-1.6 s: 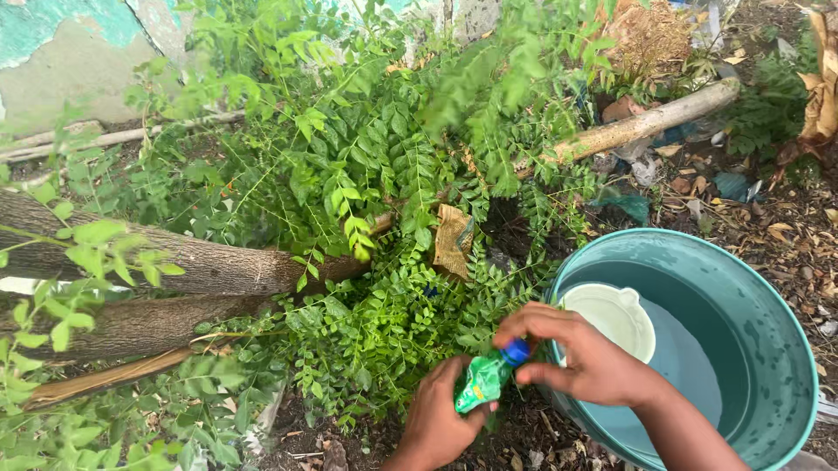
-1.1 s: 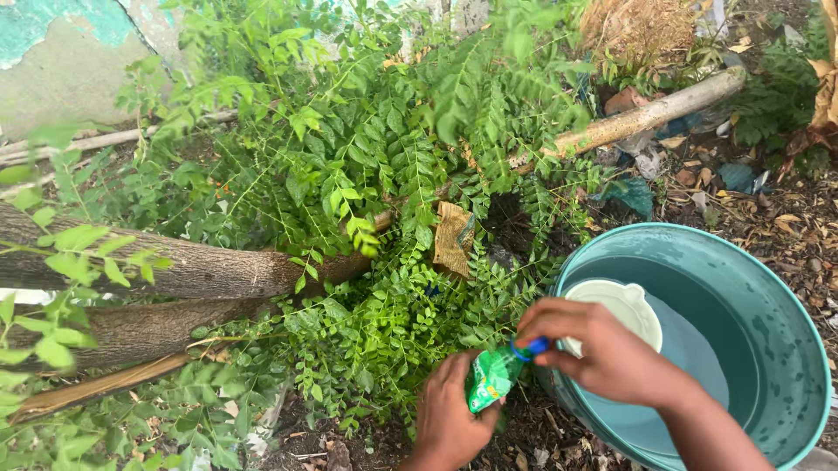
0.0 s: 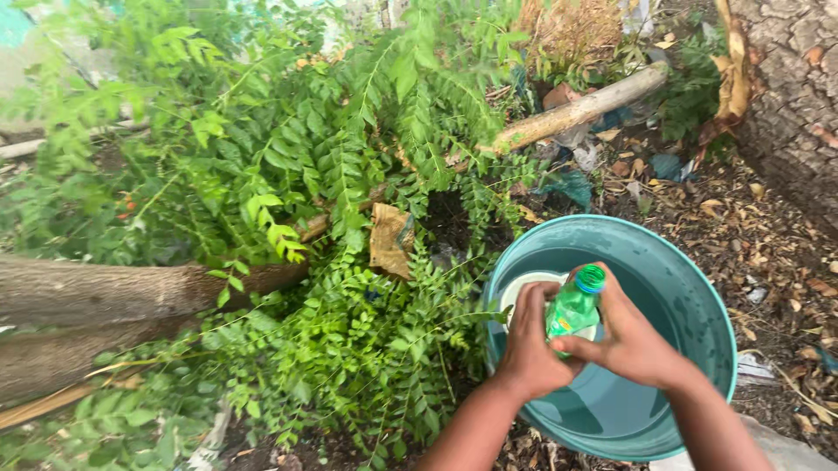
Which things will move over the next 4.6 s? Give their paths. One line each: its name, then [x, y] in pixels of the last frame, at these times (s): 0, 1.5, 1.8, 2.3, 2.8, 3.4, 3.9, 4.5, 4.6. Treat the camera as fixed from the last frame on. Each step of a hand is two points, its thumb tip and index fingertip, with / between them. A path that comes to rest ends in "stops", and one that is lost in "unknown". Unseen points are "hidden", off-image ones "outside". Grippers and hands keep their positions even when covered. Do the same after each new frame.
green plastic bottle: [572, 311] [543, 315] [544, 319] stops
white plastic mug with red flowers: [530, 298] [571, 327] [573, 337] [575, 347] [577, 351] [576, 360] [577, 368] stops
left hand: [582, 346]/[560, 289] [532, 359]/[525, 343] [531, 353]/[524, 343] [530, 364]/[521, 347] stops
right hand: [558, 345]/[571, 279] [561, 329]/[556, 311] [562, 327]/[557, 304] [558, 329]/[559, 316] [561, 327]/[559, 308] [568, 328]/[556, 306] [565, 329]/[564, 318] [570, 332]/[569, 324] [564, 335]/[565, 330]

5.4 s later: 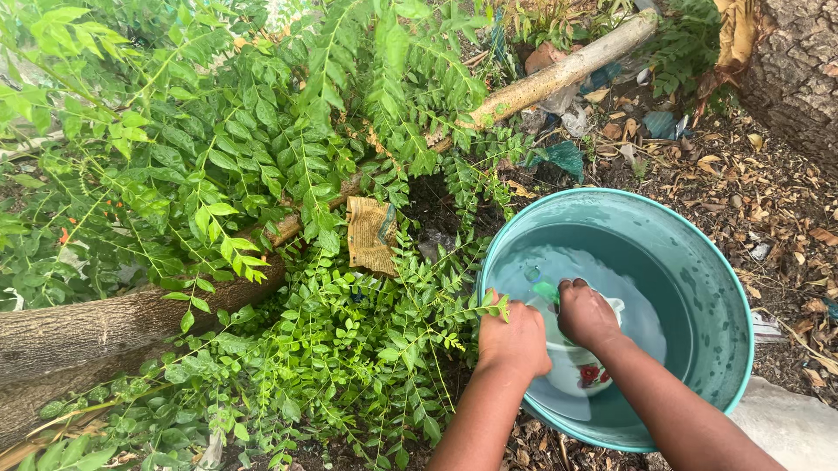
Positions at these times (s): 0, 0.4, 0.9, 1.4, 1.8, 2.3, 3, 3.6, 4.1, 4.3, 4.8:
green plastic bottle: [547, 296] [551, 286] [565, 268] [576, 297] [567, 295] [552, 274] [410, 359] [365, 415] [374, 423] [358, 427] [355, 422]
blue bottle cap: hidden hidden hidden hidden hidden [578, 277] [469, 360] [402, 401] [390, 409] [385, 412] [374, 421]
white plastic mug with red flowers: [583, 349] [585, 341] [587, 337] [585, 330] [588, 328] [591, 331] [581, 319] stops
left hand: [530, 351]/[523, 332] [533, 359]/[523, 339] [534, 354]/[526, 338] [536, 353]/[530, 335] [536, 353]/[528, 337] [543, 327]/[539, 295] [418, 449]/[306, 382] [388, 435]/[334, 385] [402, 451]/[372, 389] [404, 456]/[368, 386] [398, 447]/[366, 381]
right hand: [560, 308]/[568, 294] [551, 302]/[564, 274] [570, 271]/[581, 263] [563, 299]/[581, 279] [563, 306]/[578, 294] [551, 284]/[572, 267] [425, 372]/[438, 358] [359, 392]/[370, 377] [373, 395]/[385, 386] [350, 459]/[344, 394] outside/[324, 397]

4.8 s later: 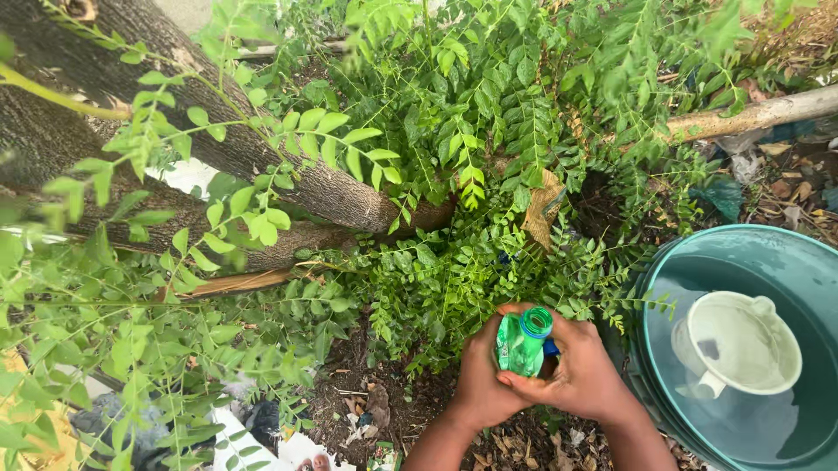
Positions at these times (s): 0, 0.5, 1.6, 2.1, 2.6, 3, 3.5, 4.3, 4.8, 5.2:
green plastic bottle: [521, 345] [519, 347] [540, 329] [722, 330] [666, 336] [658, 334] [658, 333] [663, 332] [666, 332] [700, 329]
blue bottle cap: [550, 348] [555, 352] [597, 323] [785, 334] hidden hidden hidden hidden hidden [742, 330]
left hand: [551, 382]/[531, 319] [548, 373]/[533, 326] [563, 361]/[521, 302] [603, 387]/[599, 365] [662, 313]/[674, 269] [653, 319]/[666, 267] [655, 316]/[670, 268] [654, 311]/[671, 267] [659, 307]/[669, 269] [637, 390]/[626, 352]
right hand: [503, 379]/[506, 314] [504, 378]/[506, 319] [551, 344]/[556, 304] [722, 342]/[755, 320] [668, 356]/[674, 333] [665, 355]/[668, 336] [664, 351]/[671, 336] [669, 356]/[670, 344] [659, 351]/[678, 327] [689, 332]/[719, 309]

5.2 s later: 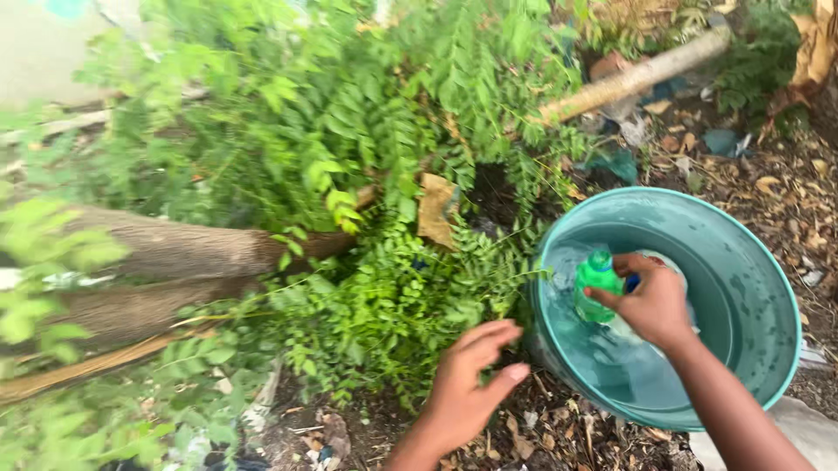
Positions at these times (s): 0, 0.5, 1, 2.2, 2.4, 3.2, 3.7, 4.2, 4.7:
green plastic bottle: [597, 288] [441, 318] [369, 346] [416, 368] [414, 363] [400, 363] [407, 363] [404, 359] [403, 353]
blue bottle cap: [632, 281] [499, 311] [431, 300] [449, 322] [434, 325] [421, 325] [417, 333] [427, 320] [408, 323]
white plastic mug with red flowers: [644, 298] [614, 296] stops
left hand: [524, 372]/[517, 332] [473, 372]/[379, 294] [393, 363]/[354, 320] [430, 386]/[398, 338] [432, 387]/[396, 334] [413, 385]/[382, 335] [424, 389]/[389, 335] [415, 386]/[384, 331] [413, 381]/[382, 325]
right hand: [588, 293]/[612, 265] [444, 327]/[469, 307] [426, 312]/[403, 291] [439, 339]/[461, 322] [429, 323]/[434, 307] [425, 352]/[384, 319] [418, 343]/[411, 312] [409, 326]/[434, 321] [413, 335]/[398, 309]

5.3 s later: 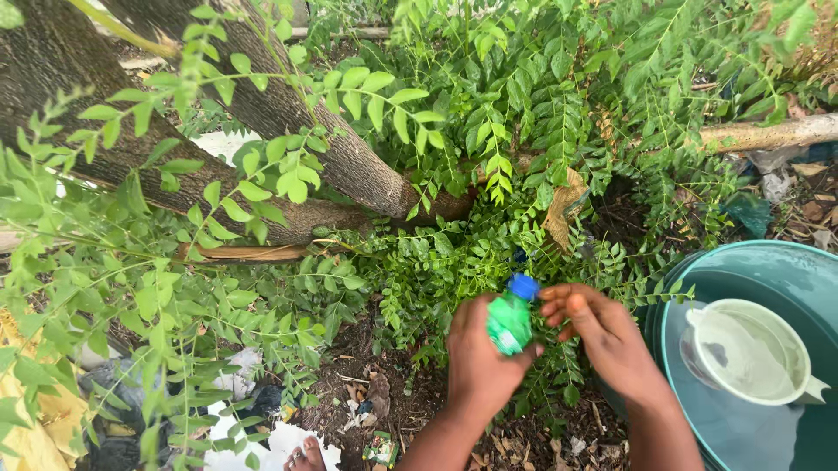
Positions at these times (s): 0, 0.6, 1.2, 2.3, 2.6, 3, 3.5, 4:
green plastic bottle: [509, 323] [553, 327] [548, 356] [519, 351] [523, 345] [527, 329] [526, 325] [524, 323]
blue bottle cap: [524, 287] [549, 242] [547, 275] [528, 274] [532, 272] [535, 260] stops
left hand: [537, 349]/[497, 302] [549, 306]/[547, 295] [541, 335]/[544, 333] [517, 341]/[514, 327] [521, 336]/[518, 323] [527, 319]/[525, 305] [526, 313]/[524, 303] [522, 315]/[520, 305]
right hand: [559, 300]/[544, 297] [574, 313]/[567, 305] [567, 344]/[565, 334] [534, 354]/[530, 330] [537, 346]/[530, 326] [540, 330]/[533, 313] [539, 326]/[532, 311] [535, 325]/[528, 310]

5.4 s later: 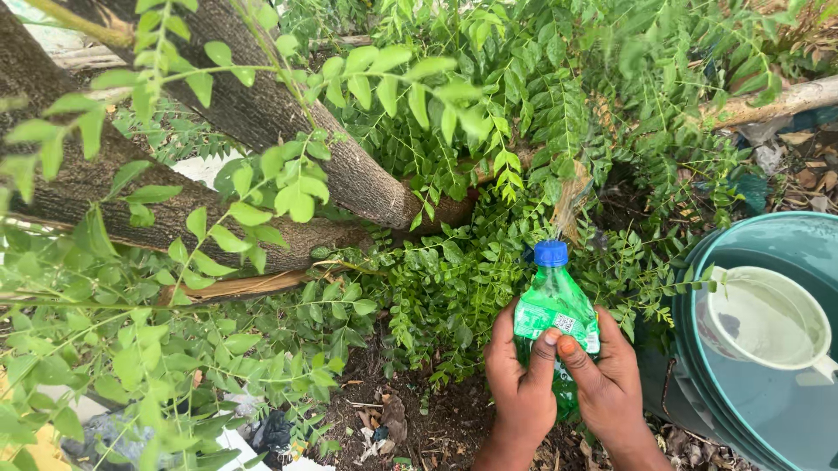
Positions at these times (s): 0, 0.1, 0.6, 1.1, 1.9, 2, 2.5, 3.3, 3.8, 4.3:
green plastic bottle: [557, 330] [553, 331] [545, 335] [542, 333] [548, 345] [549, 352] [564, 383] [589, 365] [555, 341] [538, 335]
blue bottle cap: [551, 254] [547, 256] [529, 261] [514, 265] [539, 274] [541, 283] [559, 307] [578, 274] [547, 261] [530, 258]
left hand: [552, 329]/[538, 298] [549, 330]/[538, 301] [537, 331]/[532, 311] [528, 333]/[529, 319] [543, 339]/[538, 337] [545, 345]/[539, 343] [557, 369]/[548, 365] [582, 350]/[570, 362] [547, 327]/[540, 337] [527, 319]/[524, 327]
right hand: [565, 338]/[560, 312] [561, 339]/[557, 314] [550, 340]/[550, 329] [540, 340]/[555, 338] [558, 342]/[547, 329] [555, 350]/[545, 338] [578, 373]/[557, 364] [604, 355]/[581, 339] [567, 337]/[555, 325] [549, 329]/[536, 317]

